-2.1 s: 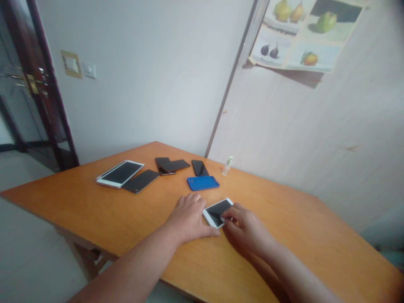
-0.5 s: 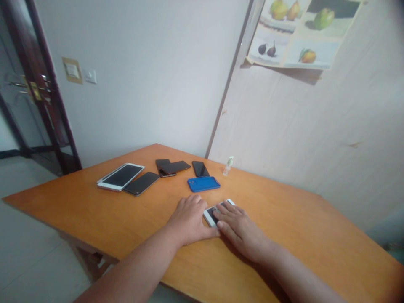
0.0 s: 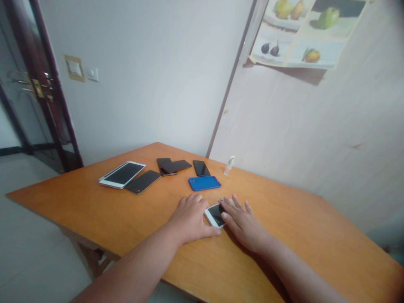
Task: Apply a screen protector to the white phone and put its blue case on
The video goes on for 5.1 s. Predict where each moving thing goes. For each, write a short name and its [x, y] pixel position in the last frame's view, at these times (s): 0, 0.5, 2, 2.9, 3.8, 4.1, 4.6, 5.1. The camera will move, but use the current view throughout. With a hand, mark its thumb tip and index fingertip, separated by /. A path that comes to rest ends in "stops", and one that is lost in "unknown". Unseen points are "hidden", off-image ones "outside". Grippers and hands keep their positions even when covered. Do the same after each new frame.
white phone: [217, 215] [226, 208] [216, 213] [221, 212] stops
small white cleaning wipe: hidden hidden hidden [228, 206] [234, 208] [220, 216] [219, 216] [223, 212]
left hand: [220, 233]/[207, 216] [215, 228]/[210, 204] [216, 231]/[210, 205] [216, 231]/[211, 211] [214, 228]/[211, 210] stops
right hand: [222, 218]/[218, 204] [214, 236]/[204, 214] [222, 215]/[219, 202] [224, 225]/[223, 213] [232, 228]/[229, 220] [228, 241]/[219, 224] [229, 236]/[218, 228] [229, 231]/[220, 223]

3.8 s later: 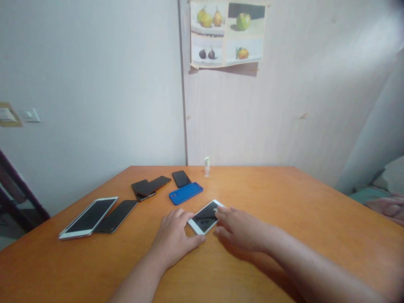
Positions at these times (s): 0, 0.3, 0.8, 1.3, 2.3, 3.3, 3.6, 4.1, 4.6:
white phone: [206, 216] [209, 216] [209, 216] [207, 217] [205, 218] [209, 213] [206, 216] [208, 215] [201, 225]
small white cleaning wipe: [216, 210] [203, 224] [202, 224] [205, 219] hidden hidden hidden hidden hidden
left hand: [202, 237]/[197, 219] [203, 237]/[197, 220] [203, 238]/[197, 220] [201, 238]/[197, 221] [200, 239]/[197, 219] [201, 237]/[196, 218] [202, 238]/[193, 210] [202, 238]/[193, 209] [205, 239]/[193, 206]
right hand: [217, 232]/[215, 223] [214, 247]/[206, 232] [214, 241]/[205, 237] [213, 236]/[206, 230] [214, 220]/[208, 209] [202, 231]/[193, 218] [203, 243]/[190, 234] [199, 241]/[188, 231] [204, 222]/[199, 214]

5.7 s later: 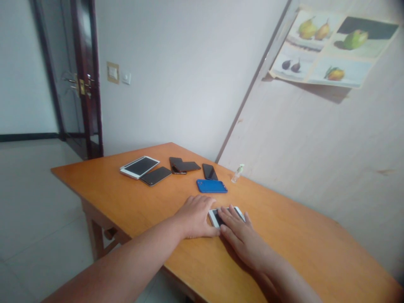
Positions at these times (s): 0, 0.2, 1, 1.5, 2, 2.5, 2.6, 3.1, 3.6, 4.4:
small white cleaning wipe: hidden hidden hidden hidden hidden hidden [231, 214] [227, 214] [223, 216] [231, 214]
left hand: [220, 233]/[217, 205] [219, 235]/[217, 206] [219, 235]/[216, 213] [219, 234]/[216, 212] [217, 232]/[215, 212] [216, 232]/[214, 213] [215, 231]/[214, 213] [215, 229]/[215, 212] stops
right hand: [225, 226]/[221, 210] [232, 220]/[231, 208] [231, 234]/[231, 213] [234, 235]/[236, 212] [232, 236]/[236, 213] [230, 240]/[235, 214] [225, 250]/[228, 217] [221, 251]/[224, 217] [219, 247]/[220, 219] [222, 240]/[226, 217]

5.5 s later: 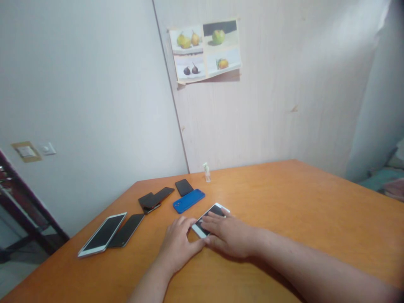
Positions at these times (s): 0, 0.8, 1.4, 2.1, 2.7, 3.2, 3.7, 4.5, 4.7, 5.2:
left hand: [204, 240]/[200, 225] [202, 239]/[198, 222] [202, 239]/[192, 211] [205, 240]/[194, 213] [205, 240]/[198, 220] stops
right hand: [208, 239]/[201, 228] [204, 235]/[197, 221] [201, 233]/[193, 223] [212, 219]/[208, 208] [209, 244]/[202, 226] [211, 249]/[206, 228] [212, 255]/[206, 229] [215, 229]/[215, 220] [207, 248]/[200, 236] [205, 243]/[196, 230]

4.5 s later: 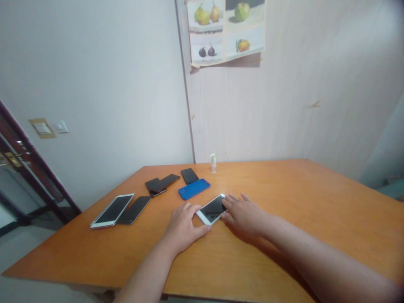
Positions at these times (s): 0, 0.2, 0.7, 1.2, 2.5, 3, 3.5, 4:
left hand: [209, 227]/[204, 211] [209, 227]/[204, 211] [209, 227]/[203, 209] [207, 226]/[203, 206] [207, 227]/[201, 203] [205, 224]/[203, 207] [207, 226]/[213, 218] [208, 224]/[212, 213]
right hand: [219, 218]/[219, 209] [211, 233]/[204, 222] [210, 229]/[200, 217] [207, 220]/[200, 209] [205, 227]/[195, 216] [210, 222]/[201, 211] [220, 200]/[214, 190] [238, 216]/[227, 207]

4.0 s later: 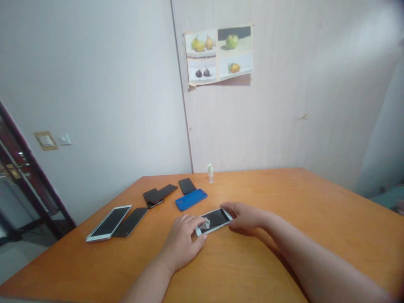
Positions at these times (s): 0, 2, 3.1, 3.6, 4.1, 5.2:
white phone: [214, 221] [202, 236] [203, 235] hidden hidden [203, 236]
small white cleaning wipe: [205, 224] [207, 245] [205, 249] [204, 245] [203, 242] [200, 241]
left hand: [204, 236]/[208, 225] [209, 262]/[216, 255] outside/[212, 250] [222, 229]/[204, 220] [233, 282]/[208, 239] [228, 270]/[206, 237]
right hand: [234, 227]/[223, 218] [216, 263]/[206, 215] [215, 256]/[206, 215] unknown

